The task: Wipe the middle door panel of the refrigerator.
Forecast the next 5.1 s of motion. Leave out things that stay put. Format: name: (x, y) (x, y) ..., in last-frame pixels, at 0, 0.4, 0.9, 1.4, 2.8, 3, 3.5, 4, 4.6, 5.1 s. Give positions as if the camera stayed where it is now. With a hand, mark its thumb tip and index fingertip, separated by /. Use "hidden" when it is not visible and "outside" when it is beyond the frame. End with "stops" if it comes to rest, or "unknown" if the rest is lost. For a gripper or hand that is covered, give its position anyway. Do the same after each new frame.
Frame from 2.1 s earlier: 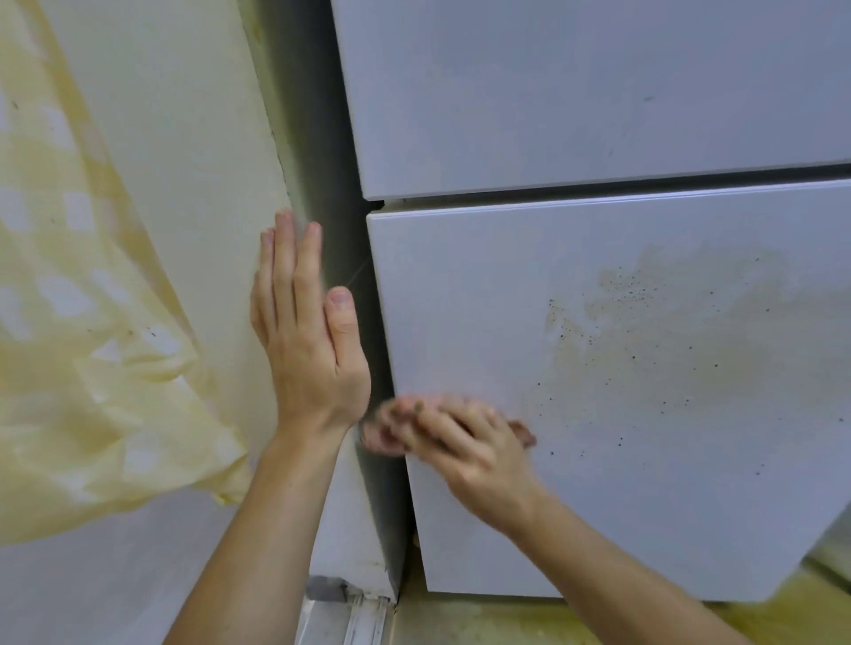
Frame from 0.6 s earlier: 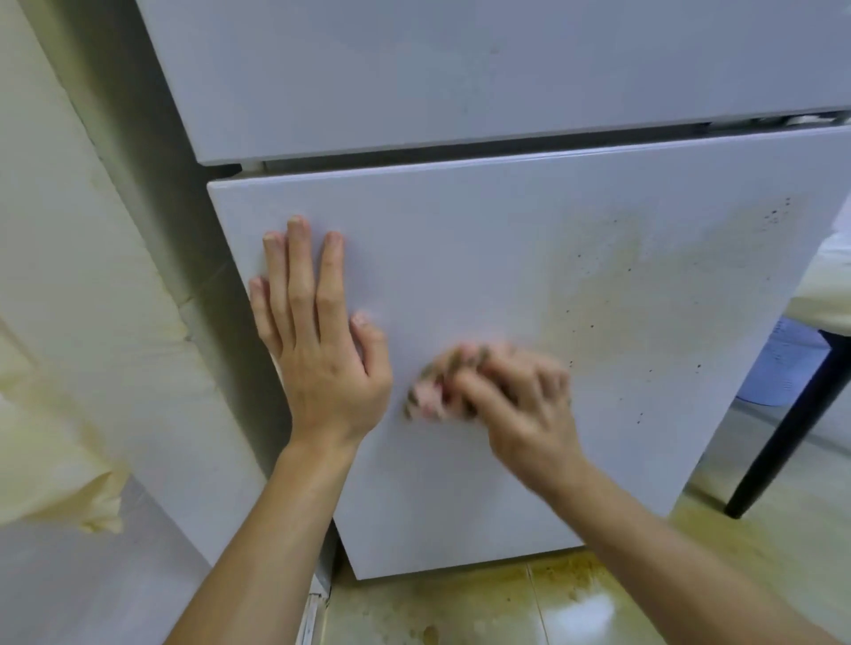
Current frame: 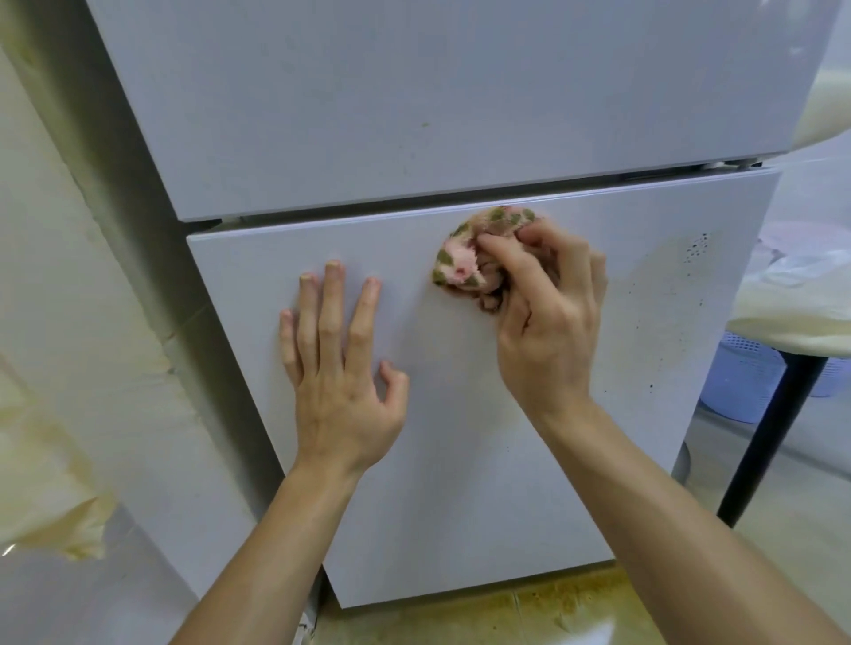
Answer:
pink leaf-patterned cloth: (489, 253) (512, 442) (527, 324) (564, 352) (586, 451) (634, 301) (625, 445) (643, 372) (706, 294) (691, 260)
left hand: (379, 359)/(357, 275) (394, 354)/(385, 265) (435, 343)/(418, 263) (435, 342)/(415, 263) (490, 343)/(490, 262) (504, 350)/(517, 268) (514, 348)/(527, 267) (512, 350)/(527, 268) (513, 350)/(529, 267) (506, 349)/(524, 269)
right hand: (527, 263)/(498, 236) (534, 439)/(494, 428) (561, 334)/(536, 308) (575, 345)/(552, 331) (609, 472)/(587, 432) (671, 313)/(645, 282) (641, 447)/(627, 422) (658, 383)/(655, 352) (714, 330)/(724, 281) (694, 290)/(712, 239)

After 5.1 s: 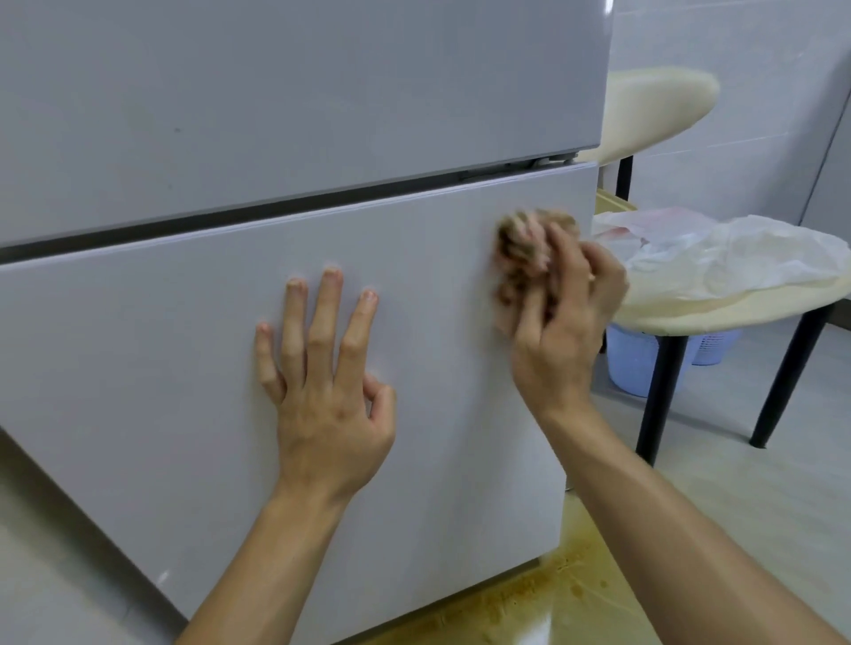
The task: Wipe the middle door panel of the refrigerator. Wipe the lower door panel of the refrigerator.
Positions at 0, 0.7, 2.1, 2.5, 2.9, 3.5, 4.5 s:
pink leaf-patterned cloth: (535, 259) (376, 89) (202, 194) (58, 365) (201, 436) (245, 409) (201, 485)
left hand: (358, 373)/(354, 286) (162, 351)/(87, 257) (70, 352)/outside (16, 374)/outside (148, 383)/(177, 339) (144, 387)/(190, 352) (91, 390)/(42, 370)
right hand: (541, 290)/(550, 237) (398, 112)/(418, 41) (205, 155)/(227, 84) (59, 370)/(1, 312) (215, 368)/(184, 346) (259, 337)/(191, 298) (288, 465)/(290, 425)

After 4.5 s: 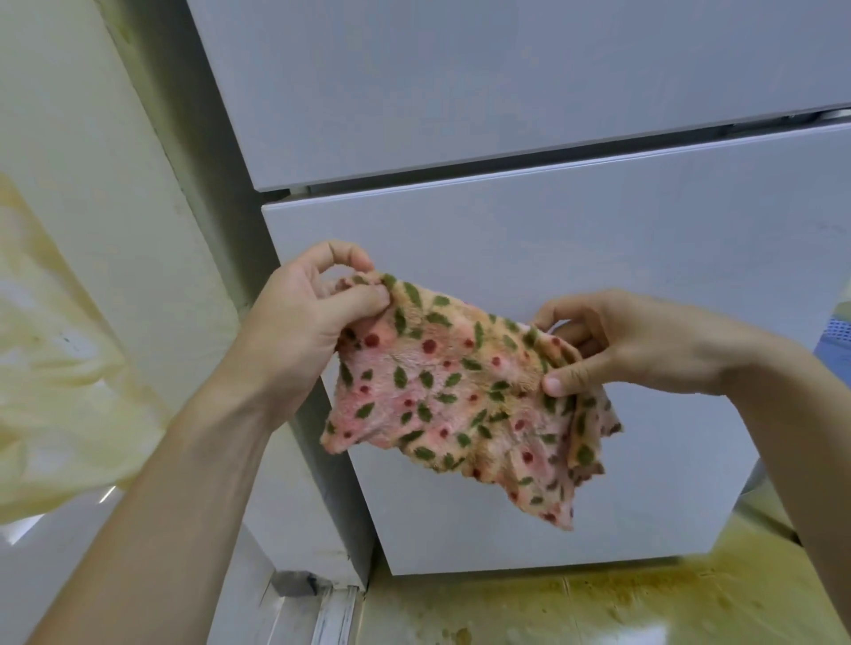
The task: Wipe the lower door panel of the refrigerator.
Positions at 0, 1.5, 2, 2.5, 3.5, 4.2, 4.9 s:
pink leaf-patterned cloth: (468, 392) (481, 471) (444, 405) (473, 396) (452, 413) (425, 333) (386, 277)
left hand: (396, 299)/(375, 277) (478, 392)/(488, 402) (450, 301)/(448, 267) (434, 334)/(438, 322) (416, 324)/(458, 350) (269, 261)/(288, 275) (203, 287)/(219, 282)
right hand: (539, 391)/(526, 359) (520, 309)/(533, 331) (491, 362)/(497, 394) (496, 348)/(504, 366) (460, 365)/(472, 368) (446, 296)/(414, 286) (317, 322)/(336, 250)

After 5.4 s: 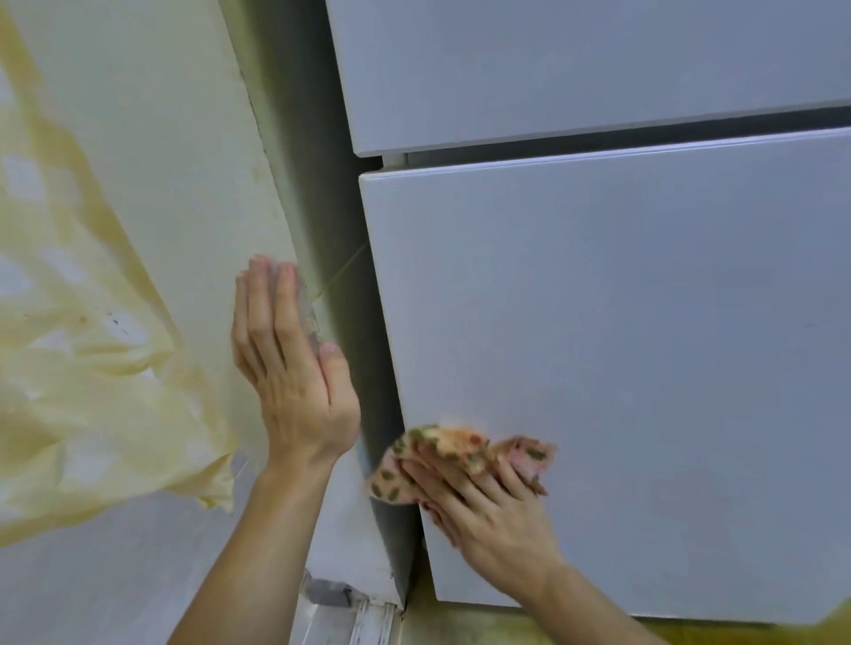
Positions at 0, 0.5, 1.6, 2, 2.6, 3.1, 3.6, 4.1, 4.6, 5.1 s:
pink leaf-patterned cloth: (459, 468) (453, 253) (600, 445) (689, 424) (671, 491) (794, 271) (743, 493) outside outside outside
left hand: (318, 341)/(277, 269) (303, 328)/(277, 265) (444, 351)/(415, 278) (532, 371)/(546, 283) (557, 359)/(574, 260) (607, 342)/(608, 245) (633, 324)/(638, 237) (688, 348)/(721, 242) (739, 363)/(828, 267) outside
right hand: (435, 490)/(417, 446) (358, 289)/(394, 202) (555, 464)/(545, 418) (637, 442)/(646, 383) (625, 499)/(619, 453) (736, 291)/(768, 199) (698, 509)/(687, 462) (824, 353)/outside outside outside

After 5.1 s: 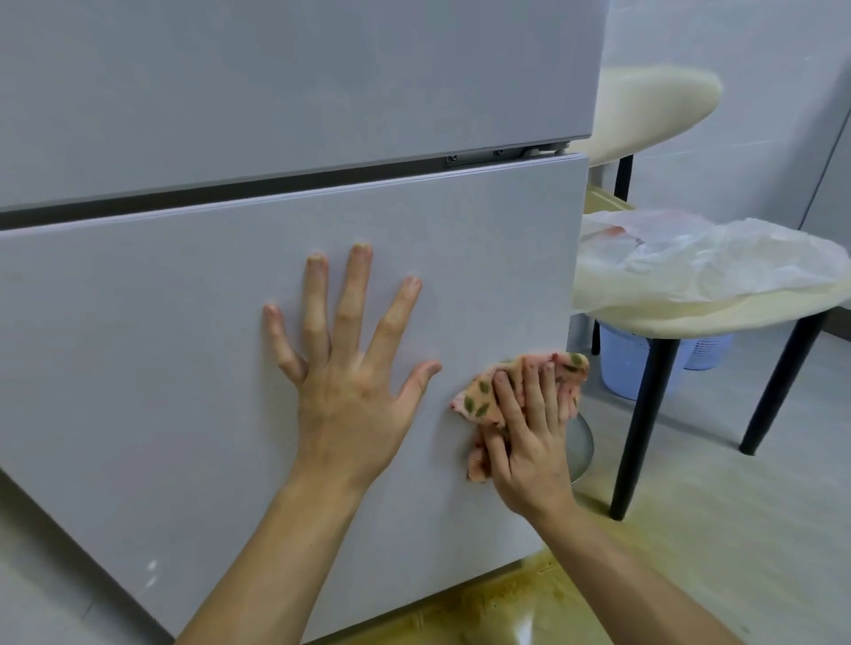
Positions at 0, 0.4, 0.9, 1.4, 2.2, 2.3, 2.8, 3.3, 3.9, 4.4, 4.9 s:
pink leaf-patterned cloth: (519, 403) (532, 220) (530, 451) (484, 453) (402, 483) (410, 506) (395, 268) (356, 481) (276, 527) (161, 310) (223, 518)
left hand: (423, 349)/(395, 272) (416, 353)/(400, 274) (415, 351)/(396, 273) (399, 356)/(387, 287) (259, 436)/(270, 356) (253, 439)/(265, 361) (241, 425)/(225, 349) (150, 471)/(137, 369) (70, 481)/(55, 382) (49, 462)/outside outside
right hand: (489, 416)/(503, 366) (521, 220)/(551, 167) (526, 431)/(563, 400) (459, 469)/(471, 420) (380, 497)/(362, 461) (399, 529)/(368, 501) (372, 302)/(401, 229) (365, 494)/(309, 475) (283, 547)/(225, 532) (161, 331)/(142, 282) (271, 509)/(192, 506)

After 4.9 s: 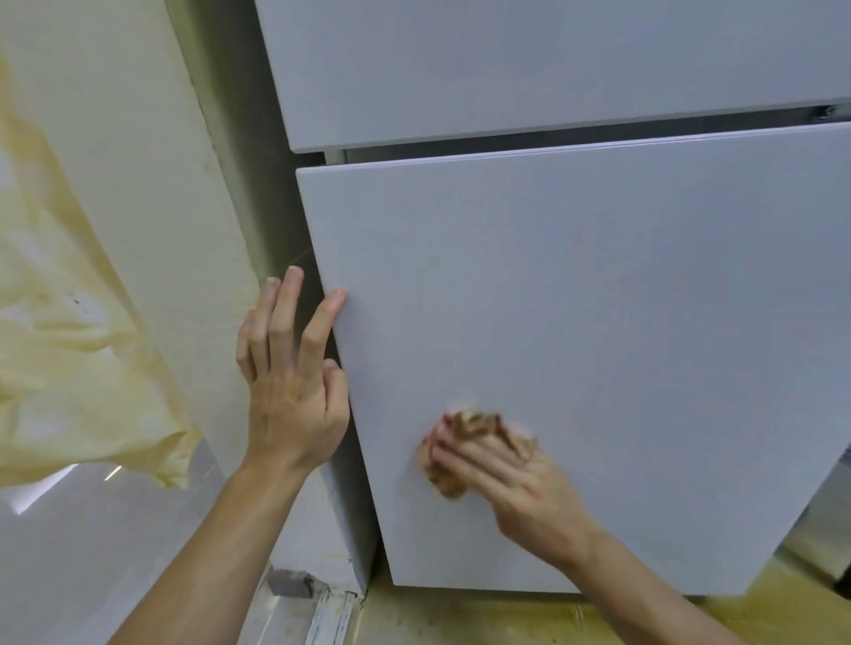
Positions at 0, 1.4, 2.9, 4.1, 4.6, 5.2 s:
pink leaf-patterned cloth: (469, 448) (344, 234) (472, 468) (614, 346) (617, 507) (652, 550)
left hand: (321, 363)/(329, 286) (271, 366)/(253, 281) (380, 401)/(369, 350) (457, 437)/(463, 365) (522, 442)/(520, 369) (545, 441)/(558, 362)
right hand: (508, 453)/(448, 430) (353, 263)/(317, 218) (484, 475)/(455, 456) (623, 359)/(637, 326) (641, 501)/(607, 489) (668, 542)/(648, 551)

